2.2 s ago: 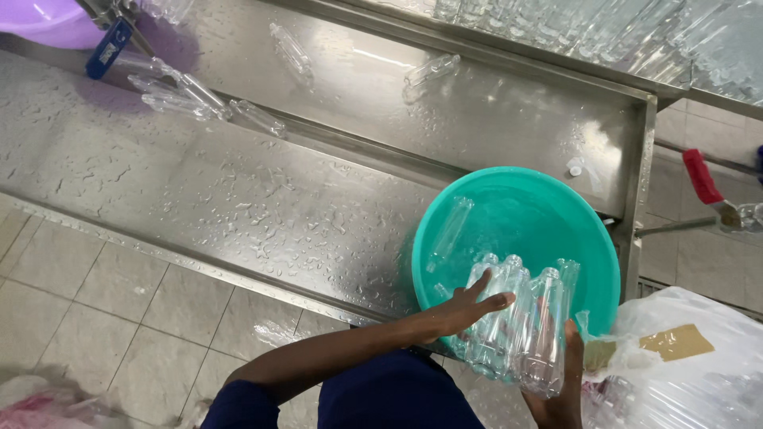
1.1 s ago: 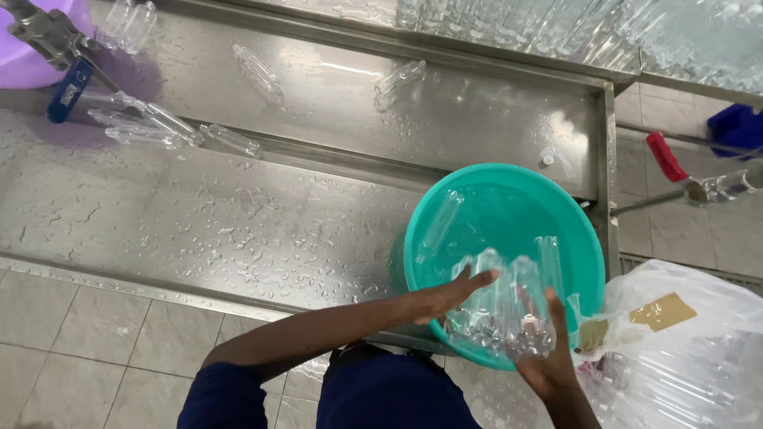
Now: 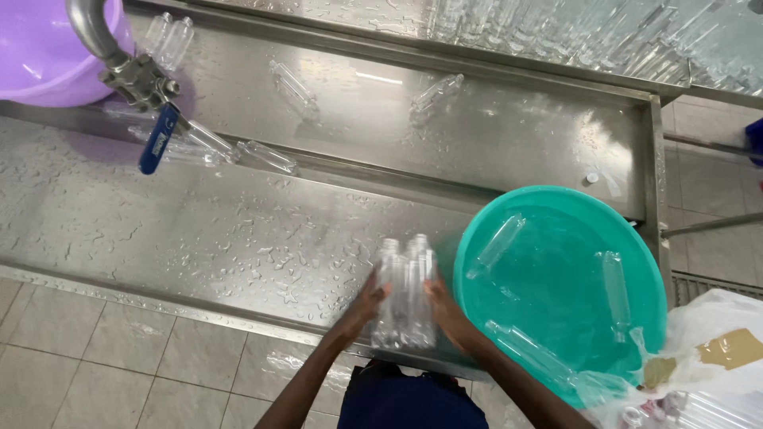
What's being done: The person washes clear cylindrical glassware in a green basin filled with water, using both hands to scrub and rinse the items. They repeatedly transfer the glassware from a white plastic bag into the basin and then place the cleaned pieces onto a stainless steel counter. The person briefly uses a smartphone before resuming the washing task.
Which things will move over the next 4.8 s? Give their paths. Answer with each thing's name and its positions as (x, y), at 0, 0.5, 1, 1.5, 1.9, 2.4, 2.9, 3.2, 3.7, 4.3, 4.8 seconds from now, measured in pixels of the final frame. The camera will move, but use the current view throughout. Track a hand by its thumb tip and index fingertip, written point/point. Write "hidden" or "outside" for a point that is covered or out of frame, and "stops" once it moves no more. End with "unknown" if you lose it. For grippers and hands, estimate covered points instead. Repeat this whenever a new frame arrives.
bunch of clear bottles: (403, 293) (254, 143) (222, 105) hidden hidden hidden hidden hidden hidden hidden hidden
bunch of clear bottles: hidden hidden hidden hidden (528, 293) (518, 288) (535, 273) (541, 275) (542, 276) (549, 298) (557, 316)
left hand: (386, 289)/(381, 264) (236, 170)/(215, 175) (372, 270)/(374, 262) (504, 250)/(531, 234) (495, 354)/(547, 332) (531, 303)/(478, 308) (539, 278)/(505, 249) (539, 280)/(511, 249) (542, 274)/(510, 243) (542, 302)/(554, 273) (558, 324)/(556, 291)
right hand: (430, 291)/(435, 273) (306, 173)/(317, 160) (575, 354)/(563, 333) (619, 301)/(601, 277) (557, 294)/(551, 264) (517, 290)/(514, 229) (522, 279)/(577, 257) (522, 279)/(582, 264) (527, 279)/(587, 266) (552, 279)/(568, 273) (588, 301)/(552, 301)

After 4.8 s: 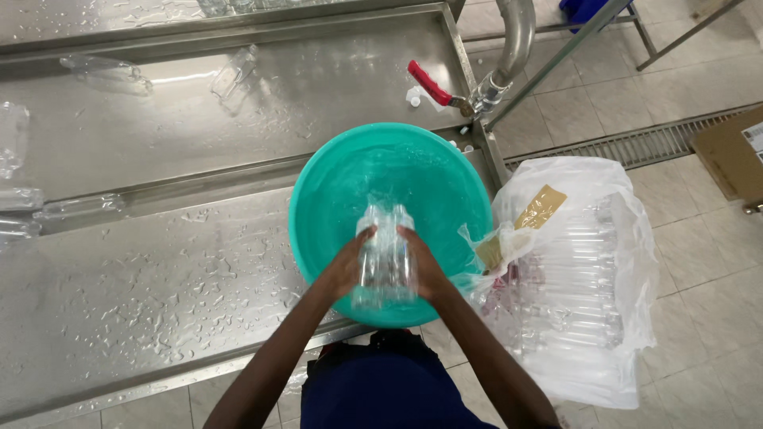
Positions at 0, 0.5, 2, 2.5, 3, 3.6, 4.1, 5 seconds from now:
bunch of clear bottles: (385, 255) (372, 256) (242, 315) outside hidden hidden hidden hidden
bunch of clear bottles: hidden hidden hidden hidden hidden (608, 279) (611, 279) (606, 263)
left hand: (369, 267)/(380, 233) (377, 220)/(372, 229) (190, 311)/(232, 296) outside (173, 319)/(192, 305) (551, 336)/(583, 295) (597, 310)/(599, 268) (568, 306)/(606, 263)
right hand: (403, 230)/(391, 241) (390, 224)/(375, 243) (241, 284)/(258, 279) (8, 190)/(58, 191) (439, 307)/(420, 286) (637, 300)/(655, 290) (611, 304)/(641, 293) (576, 306)/(613, 250)

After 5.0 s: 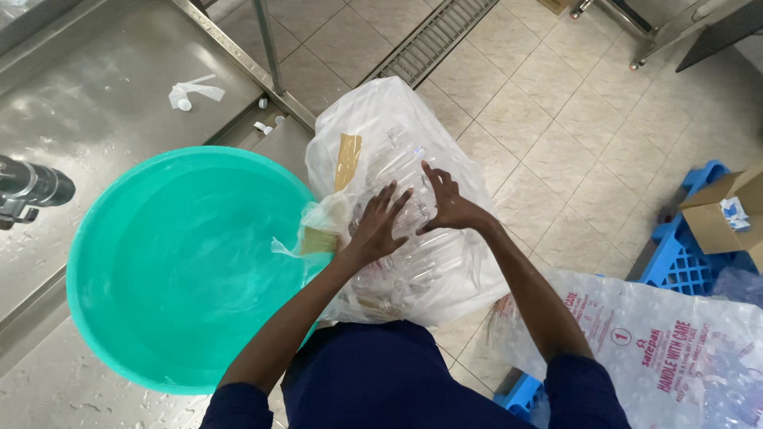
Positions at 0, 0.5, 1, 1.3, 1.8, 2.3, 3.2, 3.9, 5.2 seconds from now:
bunch of clear bottles: (411, 197) (425, 195) (239, 248) (232, 255) (215, 260) (215, 260) (215, 260) hidden hidden
clear bottle: hidden hidden hidden hidden (393, 211) (210, 206) (210, 206) hidden hidden
bunch of clear bottles: hidden hidden hidden hidden hidden (395, 257) (376, 243) (219, 270) (231, 277)
left hand: (412, 246)/(417, 191) (437, 244)/(434, 197) (257, 279)/(237, 237) (243, 305)/(173, 263) (358, 337)/(366, 307) (407, 329)/(405, 284) (409, 326)/(406, 285) (167, 328)/(122, 334) (354, 205)/(379, 215)
right hand: (415, 245)/(423, 170) (437, 245)/(440, 165) (254, 278)/(232, 194) (312, 267)/(297, 234) (375, 248)/(385, 212) (366, 242)/(362, 234) (373, 233)/(365, 214) (300, 245)/(296, 235) (376, 204)/(395, 165)

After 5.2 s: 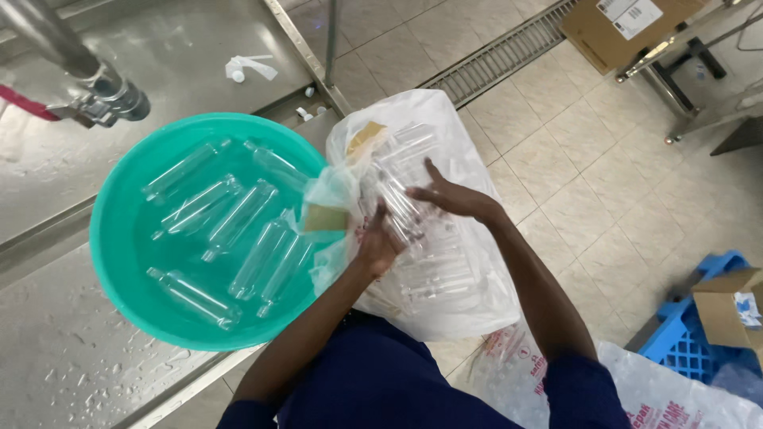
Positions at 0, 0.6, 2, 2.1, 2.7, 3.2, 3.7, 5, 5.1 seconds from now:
bunch of clear bottles: (396, 205) (211, 249) (225, 259) (225, 259) (225, 259) (225, 259) hidden hidden hidden
bunch of clear bottles: hidden hidden (437, 280) (435, 279) (423, 254) (297, 217) (239, 223) (218, 227) (218, 227)
clear bottle: hidden hidden hidden hidden hidden hidden hidden (320, 252) (239, 245)
clear bottle: hidden hidden hidden hidden hidden hidden hidden (379, 184) (315, 179)
left hand: (381, 199)/(401, 215) (213, 259)/(168, 270) (435, 297)/(433, 340) (432, 291)/(424, 326) (413, 261)/(414, 267) (298, 258)/(270, 232) (198, 233)/(147, 218) (321, 288)/(326, 268) (267, 271)/(237, 249)
right hand: (404, 200)/(427, 171) (259, 286)/(272, 233) (421, 289)/(419, 241) (422, 287)/(421, 240) (434, 270)/(433, 225) (327, 269)/(336, 199) (270, 265)/(299, 205) (384, 249)/(393, 204) (332, 231)/(344, 191)

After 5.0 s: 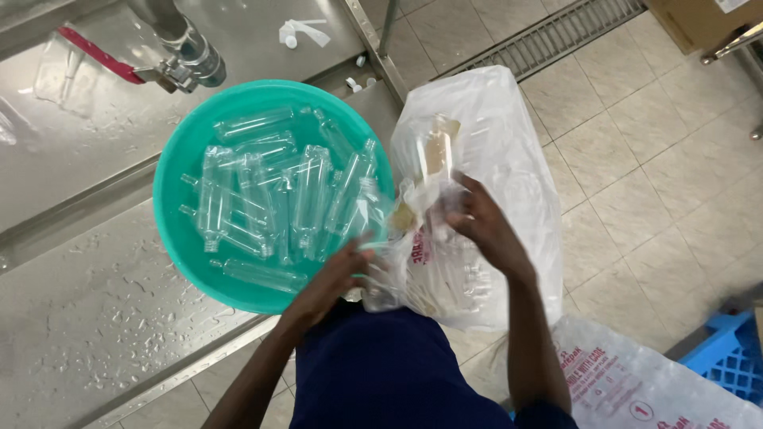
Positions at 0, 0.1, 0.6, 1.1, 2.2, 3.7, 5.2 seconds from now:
white plastic bag of bottles: (475, 200) (475, 200) (475, 200) (472, 185) (444, 189) (459, 200) (444, 209)
clear bottle: (367, 226) (289, 212) (279, 181) (279, 181) (279, 181) hidden hidden
clear bottle: (432, 161) (366, 151) (305, 110) stops
clear bottle: hidden hidden hidden hidden (454, 207) (284, 274) hidden
left hand: (367, 262)/(371, 243) (315, 240)/(286, 215) (328, 218)/(304, 197) (453, 157)/(438, 107) (454, 206)/(468, 219) (293, 280)/(269, 244) (210, 248)/(196, 241)
right hand: (436, 230)/(446, 183) (382, 206)/(396, 165) (385, 163)/(384, 145) (505, 126)/(508, 110) (434, 169)/(445, 132) (389, 227)/(385, 208) (202, 236)/(249, 198)

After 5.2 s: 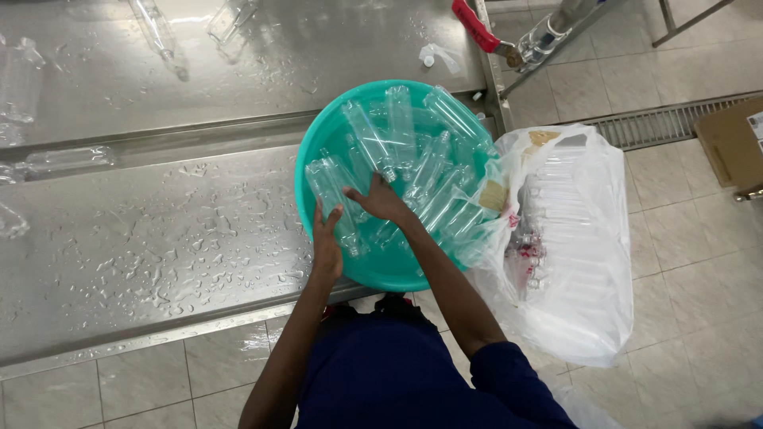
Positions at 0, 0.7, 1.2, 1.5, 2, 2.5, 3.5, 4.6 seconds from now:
bunch of clear bottles: (336, 203) (335, 190) (347, 206) (337, 215) (343, 199) (340, 199) (342, 190) (340, 187)
left hand: (343, 208)/(319, 199) (338, 223)/(302, 200) (324, 252)/(337, 223) (344, 226)/(311, 227) (340, 187)/(316, 197) (351, 187)/(317, 195) (350, 189)/(320, 195) (346, 185)/(312, 181)
right hand: (340, 195)/(374, 178) (338, 197)/(371, 178) (342, 186)/(364, 183) (335, 191)/(365, 182) (339, 178)/(370, 182) (339, 183)/(374, 187) (352, 175)/(372, 191) (342, 173)/(383, 182)

